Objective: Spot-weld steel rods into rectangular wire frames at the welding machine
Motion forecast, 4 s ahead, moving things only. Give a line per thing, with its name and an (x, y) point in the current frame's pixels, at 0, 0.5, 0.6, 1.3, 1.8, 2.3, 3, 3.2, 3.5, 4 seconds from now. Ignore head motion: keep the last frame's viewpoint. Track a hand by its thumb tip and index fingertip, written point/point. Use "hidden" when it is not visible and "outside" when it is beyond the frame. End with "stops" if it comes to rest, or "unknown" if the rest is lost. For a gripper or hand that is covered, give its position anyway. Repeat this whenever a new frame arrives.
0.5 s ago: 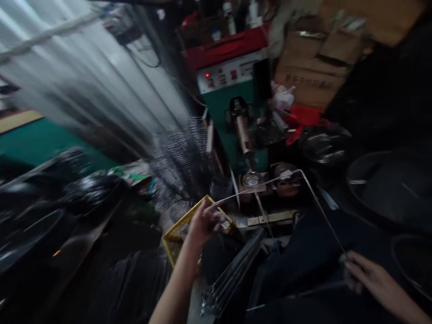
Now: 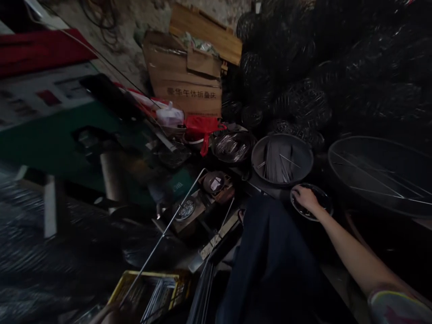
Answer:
rectangular wire frame: (200, 250) (197, 224) (196, 226) (180, 238) (161, 243) (154, 237) (149, 240) (148, 238) (147, 239) (150, 219)
short steel pin: hidden hidden hidden hidden (191, 232) (163, 226) (156, 224) (155, 223) (156, 223) hidden
right hand: (293, 192)/(291, 190) (302, 202)/(302, 202) (307, 198)/(306, 198) (282, 213)/(282, 210) (188, 233)/(198, 232) (158, 234)/(168, 234) (153, 228)/(167, 229) (153, 227)/(166, 228) (154, 227)/(166, 229) (154, 218)/(170, 218)

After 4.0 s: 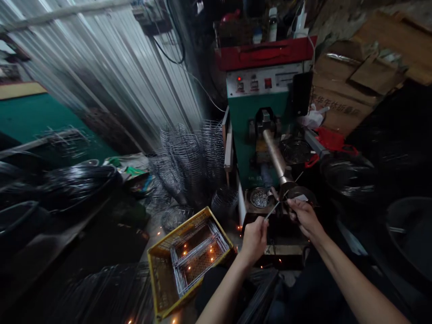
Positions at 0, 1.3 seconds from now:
rectangular wire frame: (282, 198) (399, 250)
left hand: (266, 222)/(268, 230) (355, 240)/(346, 246)
right hand: (288, 201)/(292, 209) (335, 301)/(320, 279)

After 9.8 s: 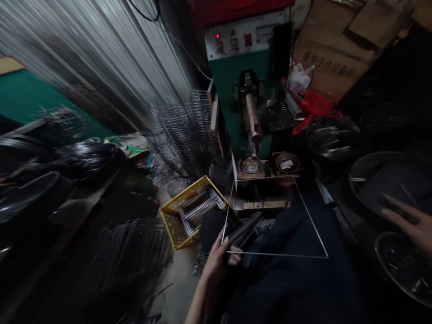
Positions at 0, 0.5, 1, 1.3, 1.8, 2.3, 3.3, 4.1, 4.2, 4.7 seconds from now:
rectangular wire frame: (271, 214) (282, 220) (277, 218) (277, 217) (277, 217) (275, 211) (280, 214) (288, 230) (293, 228) (303, 228)
straight steel rod: (412, 200) (279, 219) (266, 219) (263, 218) (284, 217) (265, 208) (274, 209) (305, 217) (303, 219) (284, 212)
left hand: (228, 239)/(223, 228) (243, 255)/(234, 237) (240, 254)/(232, 236) (240, 253)/(232, 236) (239, 253)/(231, 236) (233, 254)/(224, 236) (241, 248)/(234, 230) (246, 212)/(248, 210) (254, 217)/(254, 218) (281, 248)/(270, 236)
right hand: (381, 211)/(381, 199) (290, 260)/(280, 232) (275, 257)/(265, 231) (272, 258)/(262, 233) (285, 250)/(279, 226) (279, 259)/(266, 232) (283, 247)/(273, 224) (303, 256)/(300, 231) (299, 255)/(298, 232) (278, 241)/(278, 220)

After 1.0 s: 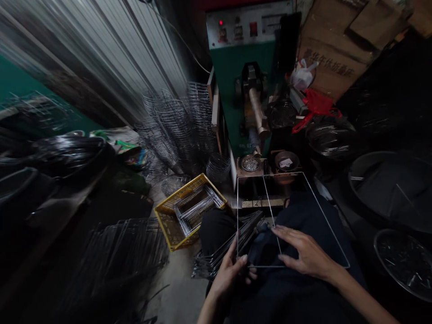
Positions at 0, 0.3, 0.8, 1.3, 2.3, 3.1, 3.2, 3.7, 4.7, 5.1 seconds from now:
rectangular wire frame: (283, 217) (283, 216) (283, 216) (282, 209) (287, 212) (296, 229) (300, 226) (309, 227) (277, 204) (280, 209)
straight steel rod: (272, 218) (269, 217) (290, 216) (272, 206) (280, 208) (312, 216) (310, 217) (290, 211) (307, 192) (318, 195)
left hand: (247, 255)/(236, 236) (246, 254)/(236, 236) (246, 254)/(235, 235) (240, 255)/(228, 236) (248, 249)/(238, 230) (252, 211)/(253, 209) (260, 217)/(259, 217) (288, 248)/(275, 235) (252, 256)/(236, 237) (250, 255)/(235, 239)
right hand: (283, 257)/(272, 230) (280, 258)/(269, 232) (293, 250)/(286, 225) (288, 259)/(274, 232) (291, 246)/(280, 223) (311, 255)/(307, 230) (306, 254)/(306, 231) (286, 240)/(285, 219) (306, 233)/(305, 209) (315, 242)/(317, 218)

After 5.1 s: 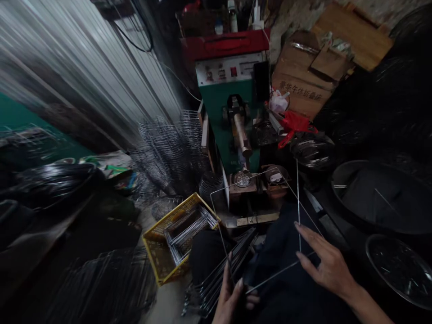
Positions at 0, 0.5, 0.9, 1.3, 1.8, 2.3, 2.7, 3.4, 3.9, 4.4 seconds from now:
rectangular wire frame: (267, 222) (269, 225) (268, 226) (266, 224) (269, 223) (269, 218) (269, 214) (268, 212) stops
straight steel rod: (298, 205) (249, 226) (264, 219) (263, 220) (263, 226) (262, 219) (262, 212) stops
left hand: (241, 276)/(227, 260) (245, 276)/(231, 259) (243, 274)/(231, 256) (239, 273)/(226, 255) (236, 276)/(223, 255) (231, 272)/(222, 250) (230, 267)/(223, 244) (230, 263)/(223, 241) stops
right hand: (301, 252)/(299, 227) (278, 276)/(261, 247) (283, 269)/(269, 241) (277, 269)/(265, 240) (283, 276)/(267, 248) (284, 273)/(268, 247) (284, 265)/(268, 241) (284, 262)/(268, 237) stops

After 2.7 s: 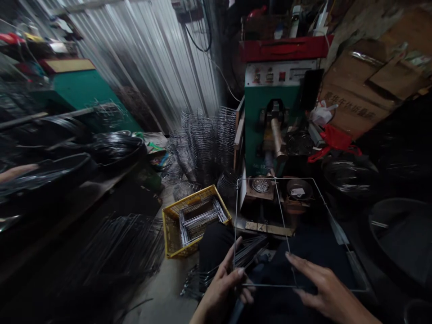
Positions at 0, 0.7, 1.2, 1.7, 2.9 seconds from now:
rectangular wire frame: (292, 229) (291, 226) (290, 222) (291, 224) (269, 160)
straight steel rod: (283, 224) (284, 224) (284, 220) (285, 223) (266, 157)
left hand: (243, 268)/(237, 242) (244, 264)/(238, 239) (246, 265)/(237, 238) (245, 264)/(236, 239) (246, 176)/(239, 170)
right hand: (300, 289)/(286, 256) (300, 285)/(287, 253) (300, 286)/(287, 250) (300, 284)/(288, 250) (280, 175)/(280, 169)

